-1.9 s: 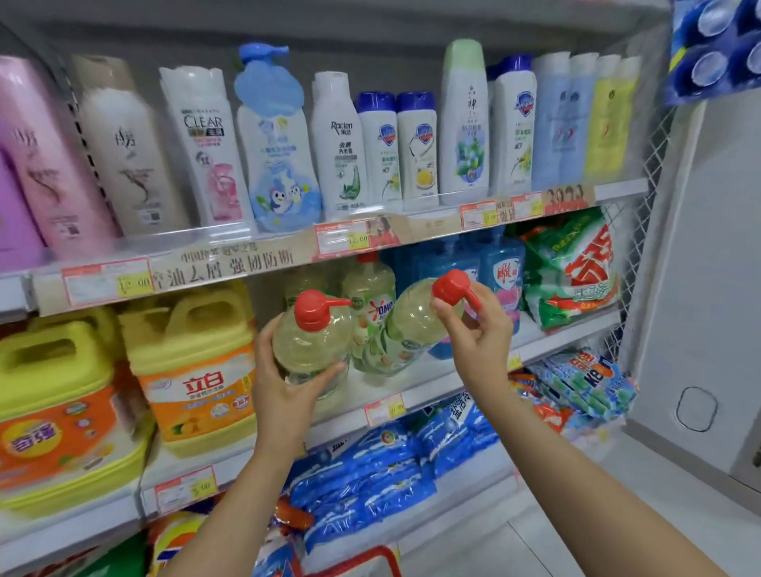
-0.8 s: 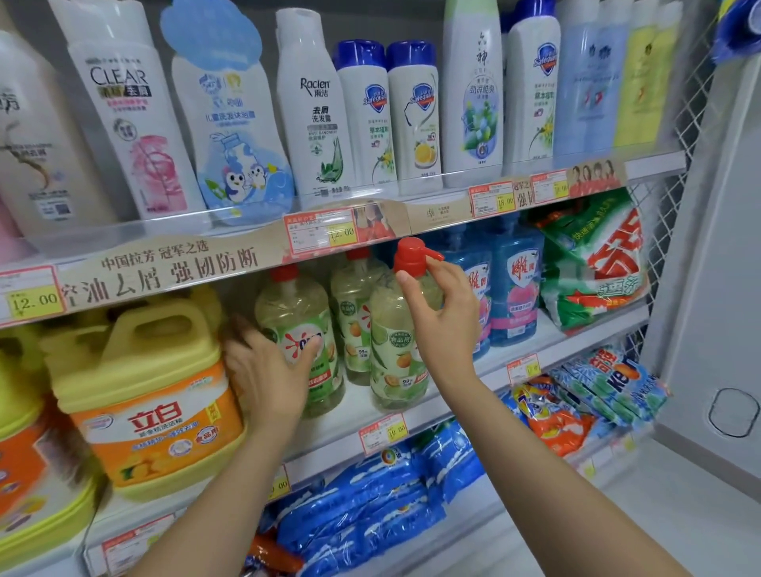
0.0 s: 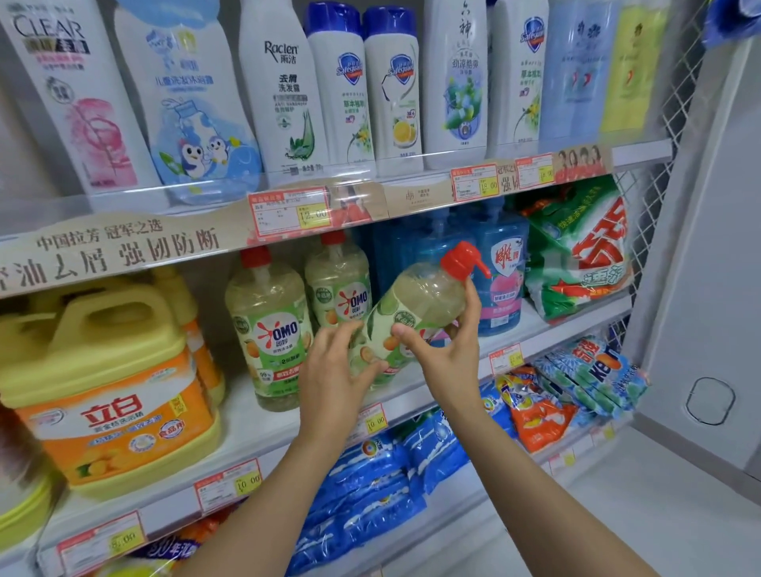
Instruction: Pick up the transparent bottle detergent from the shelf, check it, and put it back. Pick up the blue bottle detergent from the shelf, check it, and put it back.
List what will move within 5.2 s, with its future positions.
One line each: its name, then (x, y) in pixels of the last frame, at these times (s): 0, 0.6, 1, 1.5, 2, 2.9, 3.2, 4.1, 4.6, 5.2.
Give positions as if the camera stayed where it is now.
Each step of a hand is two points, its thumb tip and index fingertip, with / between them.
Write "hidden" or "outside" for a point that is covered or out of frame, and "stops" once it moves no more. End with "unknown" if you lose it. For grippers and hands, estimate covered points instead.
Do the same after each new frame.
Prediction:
clear OMO detergent bottle with red pump: (271, 331) (272, 323) (269, 310) (269, 310) (269, 310) (269, 310) (269, 310) (269, 310) (269, 310) hidden
clear OMO detergent bottle with red pump: (410, 315) (358, 315) stops
clear OMO detergent bottle with red pump: hidden hidden outside outside outside (293, 358) (306, 348) (281, 342) stops
blue detergent pump bottle with pink label: (430, 250) (430, 250) (430, 250) (430, 250) (430, 250) (430, 250) (430, 250) (430, 250) (430, 250) (456, 286)
left hand: (387, 360)/(362, 318) (324, 381)/(305, 343) (395, 499)/(391, 467) outside outside/(460, 564) (284, 420)/(240, 357) (291, 413)/(256, 354) (299, 420)/(239, 356) (322, 444)/(295, 371) (395, 405)/(380, 344)
right hand: (395, 328)/(459, 275) (331, 314)/(386, 249) (436, 444)/(437, 409) outside (483, 575)/(492, 533) (254, 393)/(343, 304) (265, 367)/(353, 293) (282, 380)/(326, 292) (349, 352)/(378, 323) (414, 307)/(477, 278)

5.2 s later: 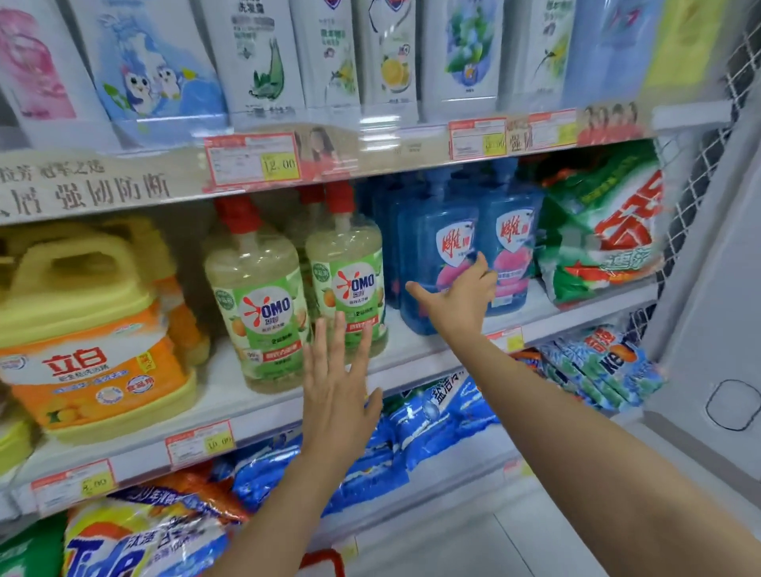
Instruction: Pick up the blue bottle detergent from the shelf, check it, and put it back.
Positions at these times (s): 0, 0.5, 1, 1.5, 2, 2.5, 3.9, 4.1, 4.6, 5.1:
blue detergent pump bottle with pink label: (436, 256) (442, 258) (455, 272) (477, 360) (472, 365) (488, 357) (437, 391) (447, 395) (456, 419) (474, 442)
left hand: (375, 380)/(362, 316) (422, 348)/(388, 295) (479, 349)/(412, 295) (477, 388)/(436, 381) (469, 373)/(445, 372) (504, 457)/(446, 358) (429, 460)/(378, 403) (446, 476)/(391, 407) (435, 461)/(417, 423) (489, 506)/(427, 440)
right hand: (407, 280)/(480, 253) (417, 275)/(469, 254) (450, 280)/(470, 270) (501, 342)/(498, 312) (513, 356)/(499, 318) (489, 322)/(476, 331) (449, 372)/(514, 307) (436, 373)/(517, 321) (456, 419)/(499, 328) (474, 416)/(510, 361)

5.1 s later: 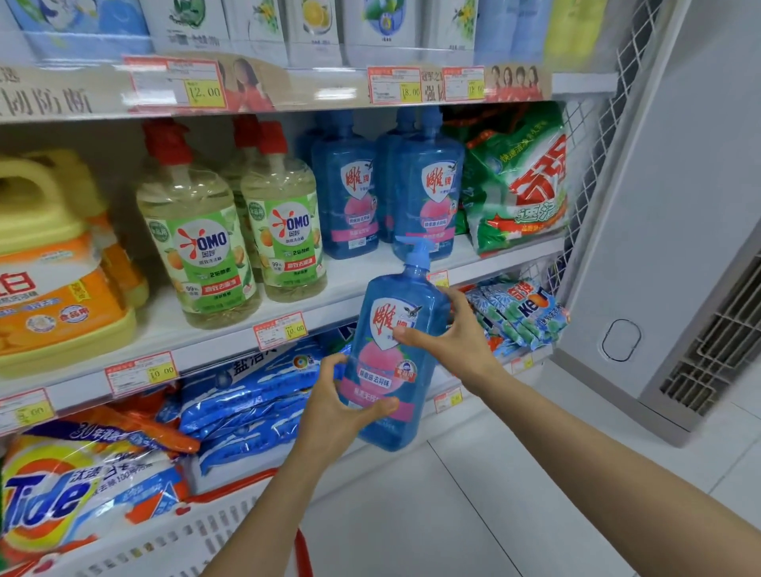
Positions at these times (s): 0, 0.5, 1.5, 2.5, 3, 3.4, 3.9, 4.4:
blue detergent pump bottle with pink label: (395, 355) (425, 457) (449, 538) hidden hidden hidden hidden hidden
blue detergent pump bottle with pink label: (347, 190) (347, 190) (347, 190) (343, 195) (341, 204) (350, 210) stops
left hand: (403, 399)/(357, 360) (430, 469)/(394, 445) (442, 569)/(426, 539) (337, 324)/(335, 281) (335, 324)/(334, 281) (332, 323)/(335, 275) (326, 325)/(326, 287) (331, 314)/(327, 276)
right hand: (394, 332)/(429, 291) (439, 469)/(440, 406) (483, 555)/(452, 488) (333, 210)/(373, 198) (332, 202)/(369, 188) (343, 205)/(382, 189) (343, 197)/(387, 187) (348, 179)/(381, 209)

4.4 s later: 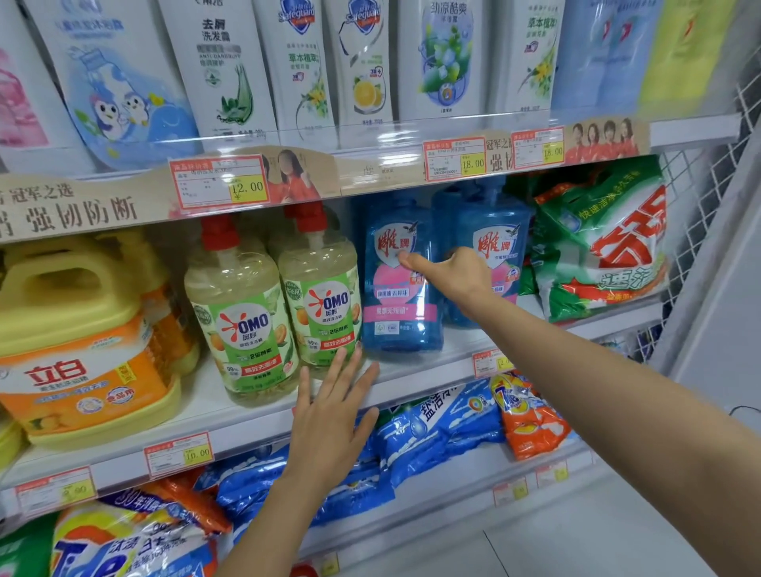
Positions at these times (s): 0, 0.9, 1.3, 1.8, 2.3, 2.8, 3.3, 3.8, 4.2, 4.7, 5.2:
blue detergent pump bottle with pink label: (401, 280) (406, 371) (400, 432) (424, 449) (458, 478) (506, 477) (526, 481) (517, 487) (496, 490) (509, 514) (504, 510)
left hand: (374, 400)/(372, 354) (393, 430)/(374, 396) (390, 505)/(348, 432) (377, 530)/(345, 437) (376, 488)/(389, 457) (479, 564)/(416, 442) outside/(486, 477) (472, 518)/(480, 523) outside/(438, 479) (517, 573)/(482, 515) outside/(457, 493)
right hand: (399, 248)/(435, 275) (422, 341)/(439, 354) (421, 372)/(462, 316) (452, 397)/(489, 398) (505, 439)/(566, 403) (565, 413)/(594, 421) (567, 424)/(576, 434) (557, 435)/(596, 414) (544, 430)/(591, 424) (533, 461)/(560, 398) (548, 415)/(559, 400)

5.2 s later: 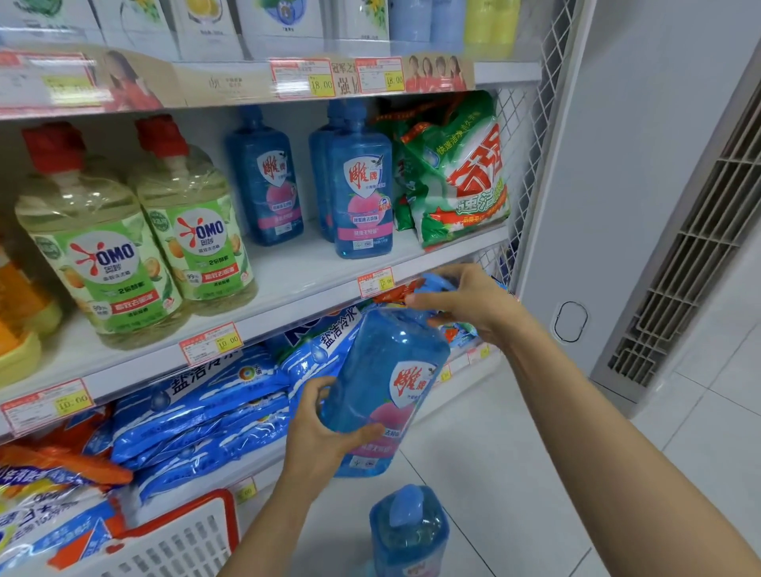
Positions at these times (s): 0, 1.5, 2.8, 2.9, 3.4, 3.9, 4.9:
blue detergent pump bottle with pink label: (383, 387) (376, 489) hidden hidden (379, 473) stops
blue detergent pump bottle with pink label: (265, 181) (265, 181) (268, 182) (262, 184) (263, 195) (274, 201) (295, 306)
left hand: (387, 429)/(344, 382) (314, 425)/(321, 413) (246, 334)/(252, 294) (246, 334)/(252, 294) (244, 335)/(250, 294) (250, 335)/(250, 286) (285, 342)/(274, 322)
right hand: (404, 299)/(415, 289) (354, 451)/(367, 431) (255, 206)/(298, 194) (253, 203)/(290, 202) (253, 212)/(289, 208) (262, 196)/(308, 226) (301, 296)/(323, 333)

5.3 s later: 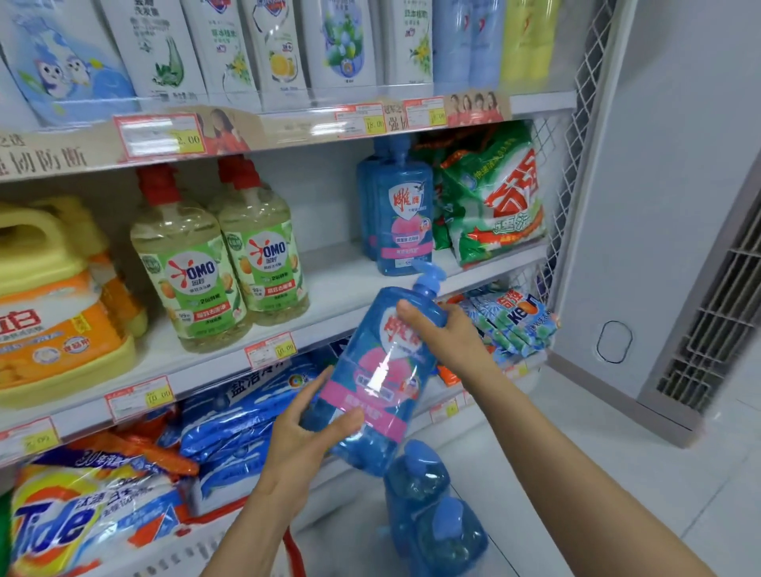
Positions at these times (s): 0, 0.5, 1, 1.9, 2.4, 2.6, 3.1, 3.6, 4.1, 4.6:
blue detergent pump bottle with pink label: (378, 375) (393, 366) (378, 372) (370, 361) (389, 369) (394, 370) (407, 384) (404, 349) (370, 301) (370, 223)
left hand: (373, 420)/(339, 369) (372, 405)/(329, 369) (316, 381)/(335, 385) (328, 376)/(295, 350) (384, 391)/(327, 324) (389, 390)/(343, 330) (420, 460)/(412, 368) (396, 399)/(376, 369) (374, 365)/(322, 312) (334, 299)/(310, 241)
right hand: (396, 308)/(413, 313) (433, 286)/(454, 296) (458, 281)/(434, 289) (447, 309)/(483, 306) (430, 323)/(435, 334) (440, 319)/(445, 323) (417, 330)/(441, 328) (416, 318)/(437, 289) (362, 273)/(402, 269) (363, 216)/(438, 196)

